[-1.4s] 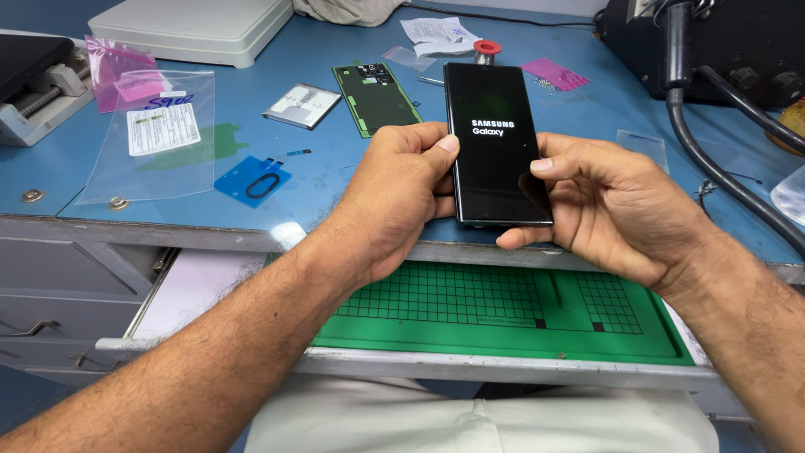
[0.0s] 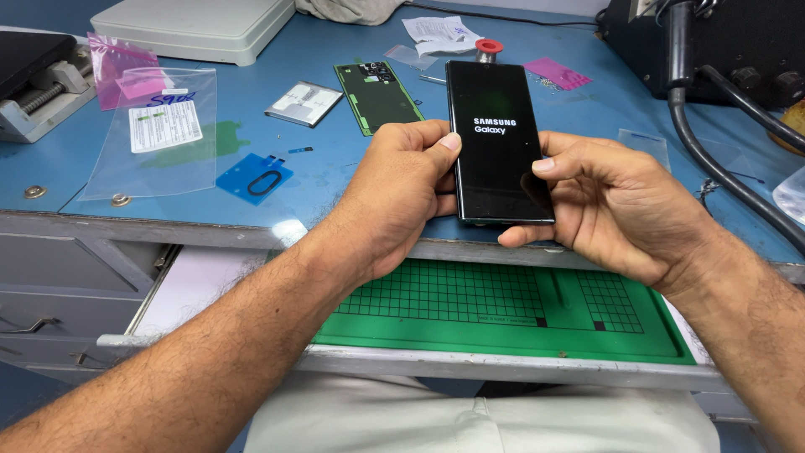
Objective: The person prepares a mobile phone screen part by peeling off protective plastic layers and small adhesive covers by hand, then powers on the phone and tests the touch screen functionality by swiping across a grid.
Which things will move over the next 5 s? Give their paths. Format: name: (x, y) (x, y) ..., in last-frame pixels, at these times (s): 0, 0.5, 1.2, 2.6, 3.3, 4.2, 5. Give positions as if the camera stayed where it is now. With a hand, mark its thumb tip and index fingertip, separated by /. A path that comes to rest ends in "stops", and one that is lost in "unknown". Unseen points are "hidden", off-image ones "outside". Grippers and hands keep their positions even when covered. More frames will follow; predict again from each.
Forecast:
small round metal lid: hidden hidden hidden (634, 172) (726, 146) hidden (727, 147)
crumpled black adhesive scrap: (708, 189) (708, 189) (708, 189) (708, 189) (708, 189) (710, 164) hidden
right hand: (546, 162)/(488, 156) (547, 159)/(489, 155) (545, 161)/(490, 157) (649, 169)/(659, 155) (697, 135)/(716, 130) (721, 154)/(707, 158) (638, 111)/(654, 116)

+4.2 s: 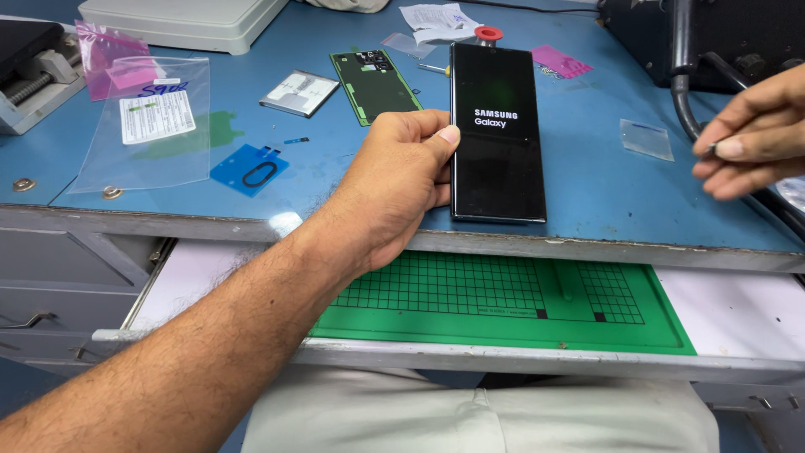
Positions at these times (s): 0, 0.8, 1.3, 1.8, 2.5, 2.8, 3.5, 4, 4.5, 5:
black Samsung smartphone: (497, 132) (500, 129) (499, 130) (500, 132) (505, 128) (502, 129) (500, 119) (505, 111) stops
left hand: (457, 125)/(489, 138) (461, 121)/(495, 133) (458, 125)/(492, 136) (459, 124)/(492, 139) (459, 121)/(495, 133) (461, 124)/(495, 133) (457, 116)/(494, 120) (465, 115)/(499, 108) (464, 112)/(495, 99) (462, 114)/(496, 100)
right hand: (724, 142)/(710, 146) (640, 96)/(656, 102) (627, 83)/(642, 94) (625, 73)/(637, 88) (606, 69)/(616, 92) (642, 21)/(611, 67) (545, 153)/(503, 108) (542, 173)/(504, 121) (534, 180)/(507, 115) (526, 177)/(502, 121)

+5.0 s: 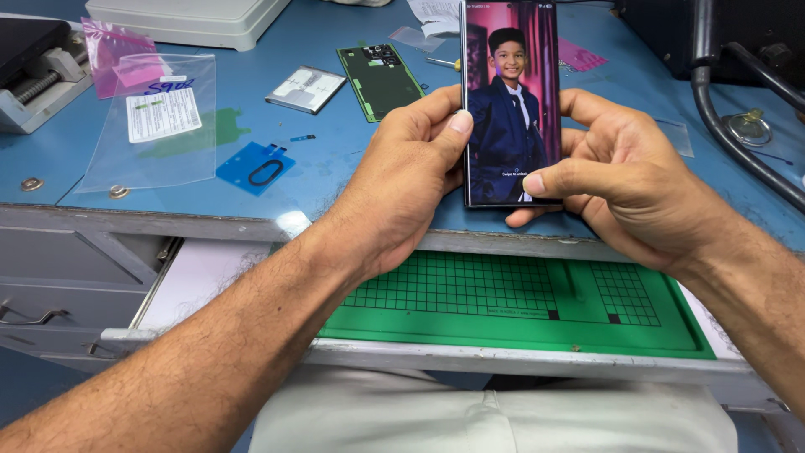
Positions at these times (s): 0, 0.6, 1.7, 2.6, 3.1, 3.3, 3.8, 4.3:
right hand: (534, 174)/(510, 118) (538, 136)/(512, 118) (548, 165)/(512, 118) (542, 153)/(513, 115) (569, 109)/(522, 132) (564, 116)/(515, 127) (529, 176)/(510, 120) (562, 110)/(518, 137)

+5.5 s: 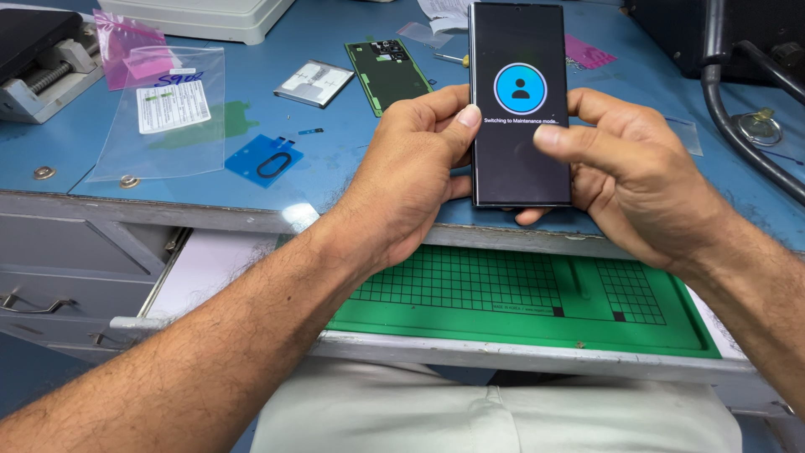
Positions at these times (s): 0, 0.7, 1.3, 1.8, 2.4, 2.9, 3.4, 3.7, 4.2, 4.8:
right hand: (553, 128)/(520, 116) (559, 112)/(520, 121) (539, 155)/(516, 116) (537, 175)/(514, 118) (577, 109)/(519, 123) (573, 166)/(520, 119) (562, 193)/(509, 116) (553, 188)/(509, 113) (564, 165)/(507, 117) (540, 172)/(508, 122)

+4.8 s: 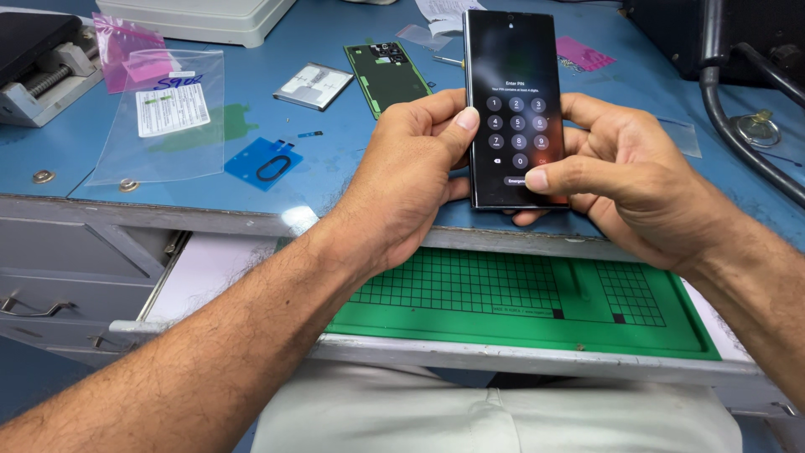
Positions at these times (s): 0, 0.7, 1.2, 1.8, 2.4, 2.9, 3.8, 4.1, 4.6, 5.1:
right hand: (541, 173)/(509, 123) (549, 141)/(517, 132) (525, 154)/(517, 126) (563, 151)/(517, 122) (563, 152)/(513, 122) (585, 162)/(513, 120) (555, 156)/(518, 120) (543, 175)/(514, 118) (571, 185)/(515, 124) (571, 185)/(515, 125)

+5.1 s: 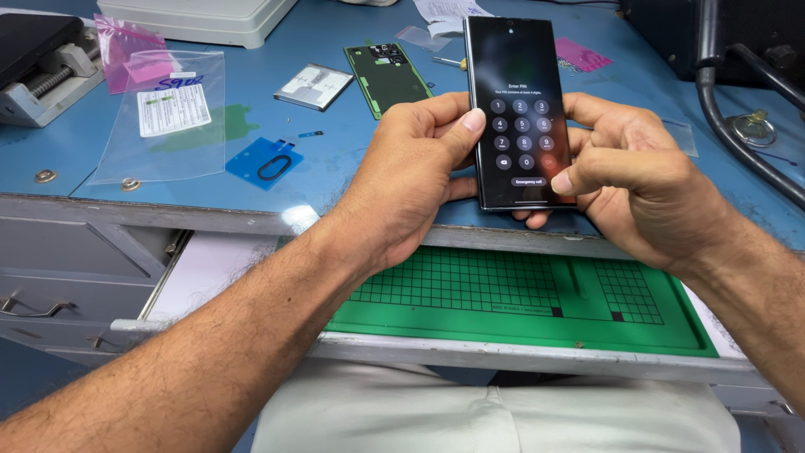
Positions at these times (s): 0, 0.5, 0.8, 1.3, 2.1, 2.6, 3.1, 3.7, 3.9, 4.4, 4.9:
right hand: (571, 185)/(516, 125) (551, 177)/(514, 118) (557, 176)/(516, 120) (567, 182)/(516, 119) (577, 165)/(549, 92) (576, 168)/(558, 89) (580, 170)/(558, 92) (577, 173)/(533, 93) (570, 182)/(515, 110) (562, 123)/(512, 119) (570, 168)/(507, 123)

